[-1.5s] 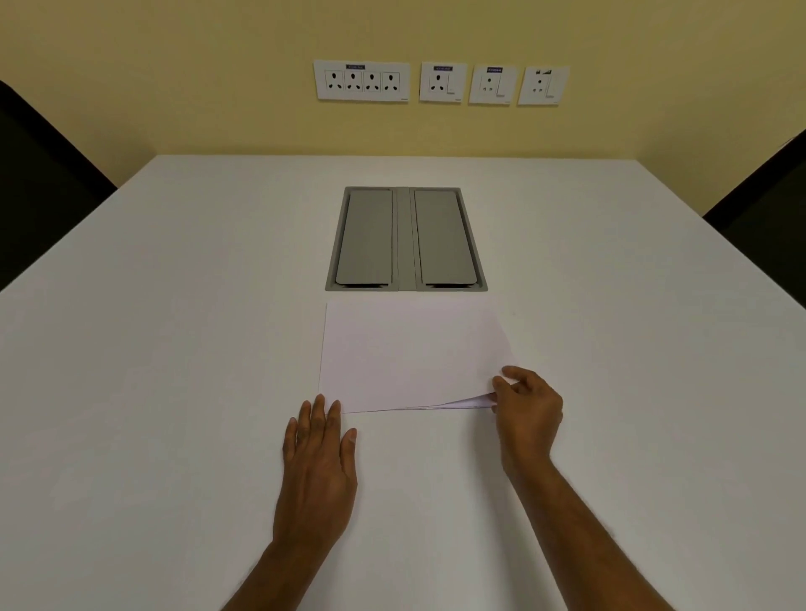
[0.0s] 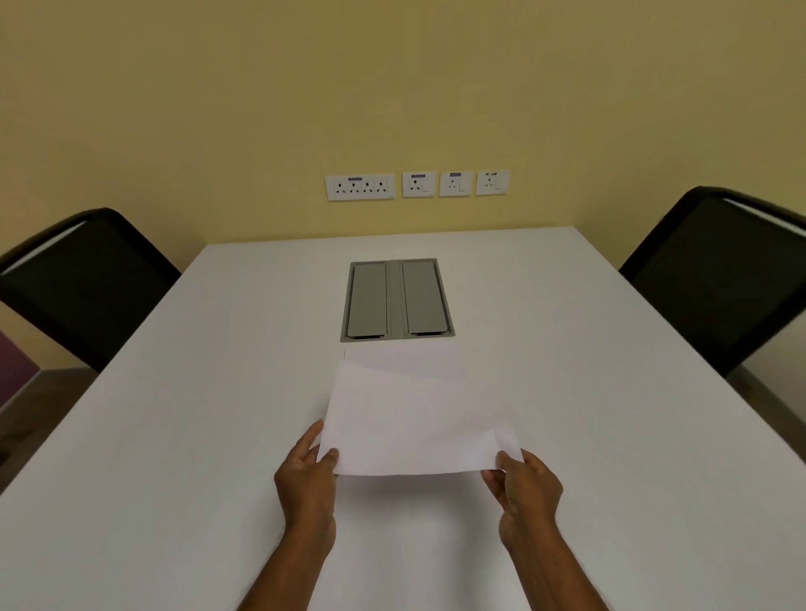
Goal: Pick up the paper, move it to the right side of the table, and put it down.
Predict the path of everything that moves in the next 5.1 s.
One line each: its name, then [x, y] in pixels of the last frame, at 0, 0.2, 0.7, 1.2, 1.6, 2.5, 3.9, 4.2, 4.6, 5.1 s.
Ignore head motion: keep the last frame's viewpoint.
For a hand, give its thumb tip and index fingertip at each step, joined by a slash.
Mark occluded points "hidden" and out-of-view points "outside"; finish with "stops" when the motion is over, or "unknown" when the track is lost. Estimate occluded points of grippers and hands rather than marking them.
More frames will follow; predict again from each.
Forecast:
white paper sheet: [416, 417] [445, 430] [635, 568] hidden hidden hidden outside outside outside [797, 282]
left hand: [339, 457]/[323, 424] [342, 474]/[326, 440] outside/[383, 558] outside unknown
right hand: [497, 462]/[501, 450] [544, 479]/[552, 466] outside outside unknown

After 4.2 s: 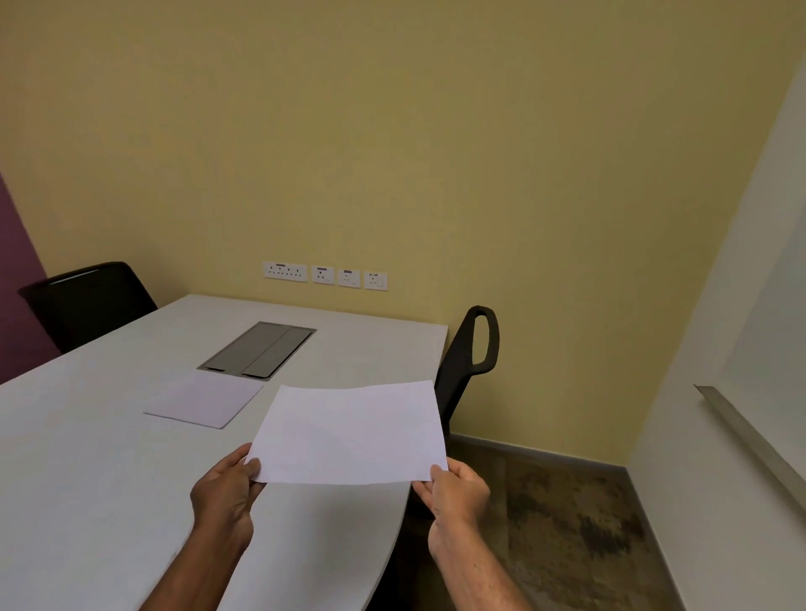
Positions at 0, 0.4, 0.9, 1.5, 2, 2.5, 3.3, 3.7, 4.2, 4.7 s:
white paper sheet: [353, 433] [369, 408] [362, 376] [369, 388] [374, 396] [373, 393] [366, 396] stops
left hand: [258, 468]/[253, 452] [290, 428]/[283, 417] [302, 388]/[295, 380] [319, 392]/[314, 386] [328, 400]/[325, 392] [328, 412]/[335, 397] [333, 414]/[328, 413] [339, 376]/[327, 365] [347, 347]/[332, 328] [329, 351]/[308, 319]
right hand: [436, 472]/[436, 461] [439, 439]/[439, 428] [410, 406]/[409, 399] [405, 411]/[407, 408] [405, 418]/[409, 416] [402, 420]/[406, 418] [402, 410]/[414, 405] [384, 373]/[392, 370] [385, 331]/[393, 319] [372, 334]/[381, 305]

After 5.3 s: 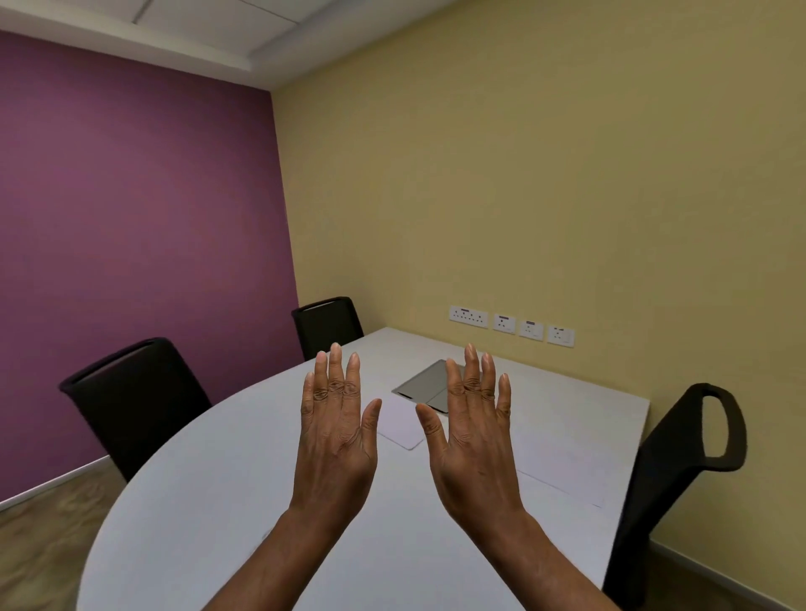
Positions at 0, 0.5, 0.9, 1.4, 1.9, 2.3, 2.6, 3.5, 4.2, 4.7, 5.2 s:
left hand: [372, 403]/[348, 356] [254, 414]/[226, 363] [71, 425]/[48, 372] outside [47, 390]/[40, 347] [57, 354]/[58, 318] [94, 348]/[101, 316] [254, 354]/[259, 332] [303, 389]/[313, 381] [340, 416]/[346, 407] [354, 424]/[360, 416]
right hand: [427, 405]/[457, 357] [304, 399]/[347, 342] [156, 411]/[208, 354] [33, 422]/[89, 369] [86, 397]/[128, 354] [73, 374]/[105, 343] [97, 360]/[130, 333] [279, 363]/[300, 347] [333, 399]/[351, 395] [378, 430]/[386, 427] [394, 443]/[408, 440]

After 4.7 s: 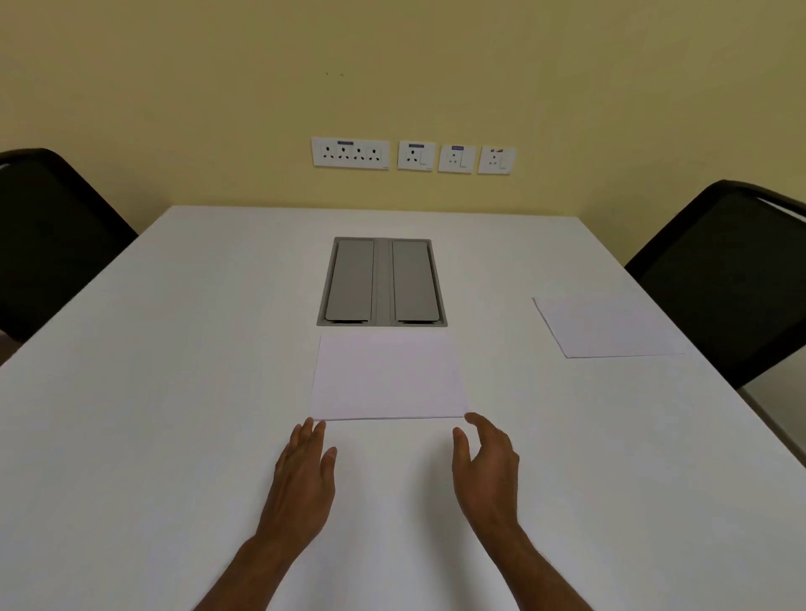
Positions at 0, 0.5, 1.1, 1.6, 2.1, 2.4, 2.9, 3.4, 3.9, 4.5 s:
white paper sheet: [388, 373] [388, 373] [388, 373] [388, 372] [391, 370] [399, 366] [471, 415] hidden hidden outside
left hand: [329, 449]/[319, 417] [347, 436]/[335, 409] [349, 441]/[335, 416] [348, 438]/[337, 416] [311, 413]/[303, 393] [308, 408]/[305, 387] [292, 440]/[279, 393] outside/[416, 545] outside outside
right hand: [461, 433]/[466, 416] [454, 424]/[468, 403] [454, 407]/[464, 396] [448, 404]/[444, 398] [451, 419]/[454, 416] [470, 412]/[467, 408] [588, 493]/[579, 481] outside outside outside

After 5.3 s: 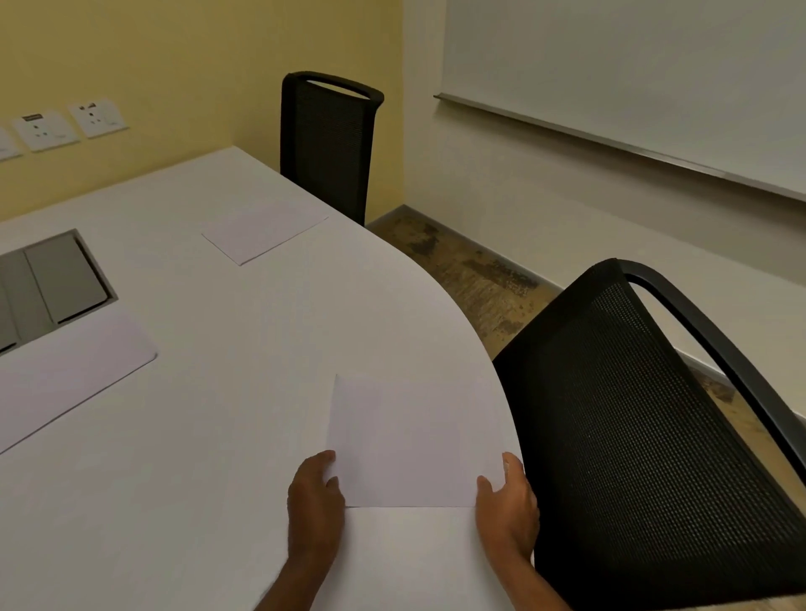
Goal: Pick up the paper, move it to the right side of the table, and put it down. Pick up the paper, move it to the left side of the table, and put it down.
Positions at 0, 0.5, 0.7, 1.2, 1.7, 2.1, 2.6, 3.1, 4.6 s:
white paper sheet: [414, 440] [400, 452] [400, 452] [400, 452] [400, 452] [400, 452] [400, 452] hidden hidden
left hand: [329, 486]/[332, 455] [319, 504]/[344, 453] [328, 494]/[343, 450] [317, 445]/[297, 400] [149, 410]/[89, 342] outside outside outside outside
right hand: [482, 479]/[508, 455] [480, 500]/[481, 482] [486, 491]/[484, 477] [446, 424]/[458, 402] [350, 360]/[372, 308] [42, 369]/[110, 285] outside outside [130, 375]/[148, 361]

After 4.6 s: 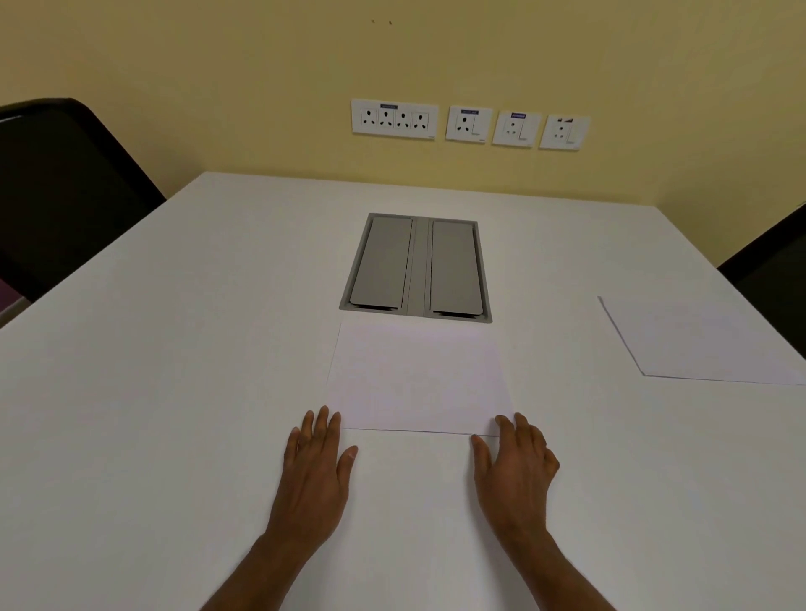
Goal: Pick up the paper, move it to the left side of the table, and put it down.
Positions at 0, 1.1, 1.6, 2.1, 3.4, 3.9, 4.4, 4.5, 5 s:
white paper sheet: [418, 373] [409, 382] [373, 412] [128, 526] outside outside outside outside outside
left hand: [350, 445]/[335, 413] [324, 426]/[316, 406] [227, 478]/[225, 437] outside outside outside outside outside outside
right hand: [482, 442]/[500, 432] [496, 435]/[500, 415] [468, 457]/[484, 430] [304, 544]/[316, 520] outside outside outside outside outside

